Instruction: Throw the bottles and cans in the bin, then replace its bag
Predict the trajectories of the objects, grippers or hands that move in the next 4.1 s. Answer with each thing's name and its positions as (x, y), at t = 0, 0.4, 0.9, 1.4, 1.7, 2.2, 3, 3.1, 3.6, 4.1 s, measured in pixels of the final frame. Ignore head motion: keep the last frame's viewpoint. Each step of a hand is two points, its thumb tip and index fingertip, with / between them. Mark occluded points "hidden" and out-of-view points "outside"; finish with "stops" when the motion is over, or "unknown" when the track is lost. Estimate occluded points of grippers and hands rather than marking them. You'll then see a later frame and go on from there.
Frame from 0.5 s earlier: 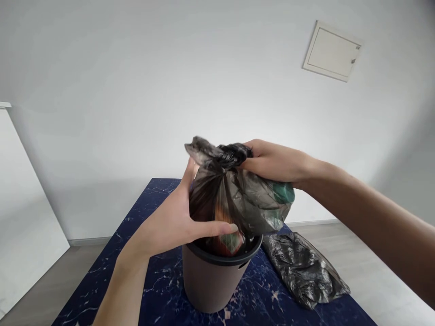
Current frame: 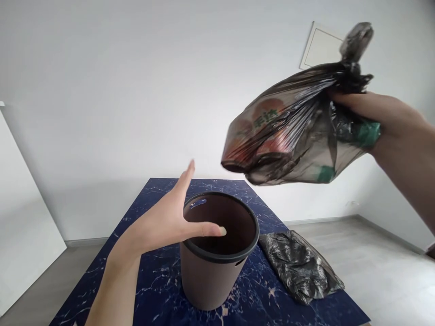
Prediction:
tied black trash bag filled with bottles and cans: (299, 131) (274, 180) (263, 202) (266, 207) stops
empty black plastic bin liner: (300, 265) (300, 265) (300, 265) (300, 265) (300, 265) (300, 265) (300, 265) (300, 265) (290, 257) (346, 239)
left hand: (214, 231)/(192, 163) (225, 255)/(215, 189) (224, 252)/(224, 196) (225, 249)/(222, 198) (226, 244)/(224, 199) (230, 282)/(235, 210) (234, 225)/(229, 202) (235, 222)/(230, 201) (241, 216)/(232, 198) (263, 214)/(268, 200)

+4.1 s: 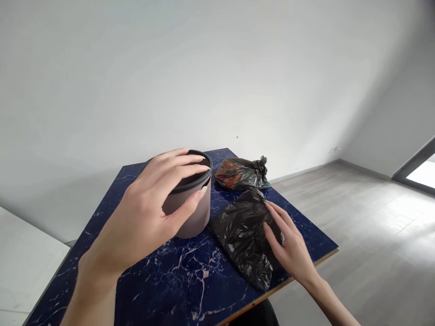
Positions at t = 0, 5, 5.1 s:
left hand: (202, 191)/(211, 171) (124, 155)/(109, 146) (140, 161)/(124, 149)

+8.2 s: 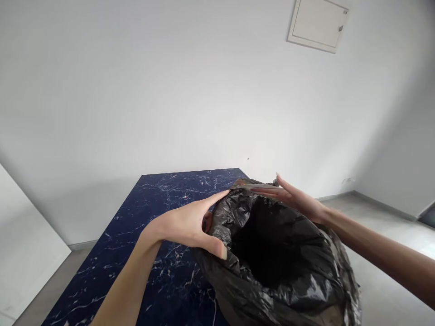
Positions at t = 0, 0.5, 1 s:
empty black plastic bin liner: (279, 255) (283, 263) (267, 263)
left hand: (231, 259)/(231, 190) (213, 269)/(226, 229) (209, 268)/(230, 211)
right hand: (274, 177)/(250, 194) (305, 195)/(282, 191) (303, 324)/(284, 269)

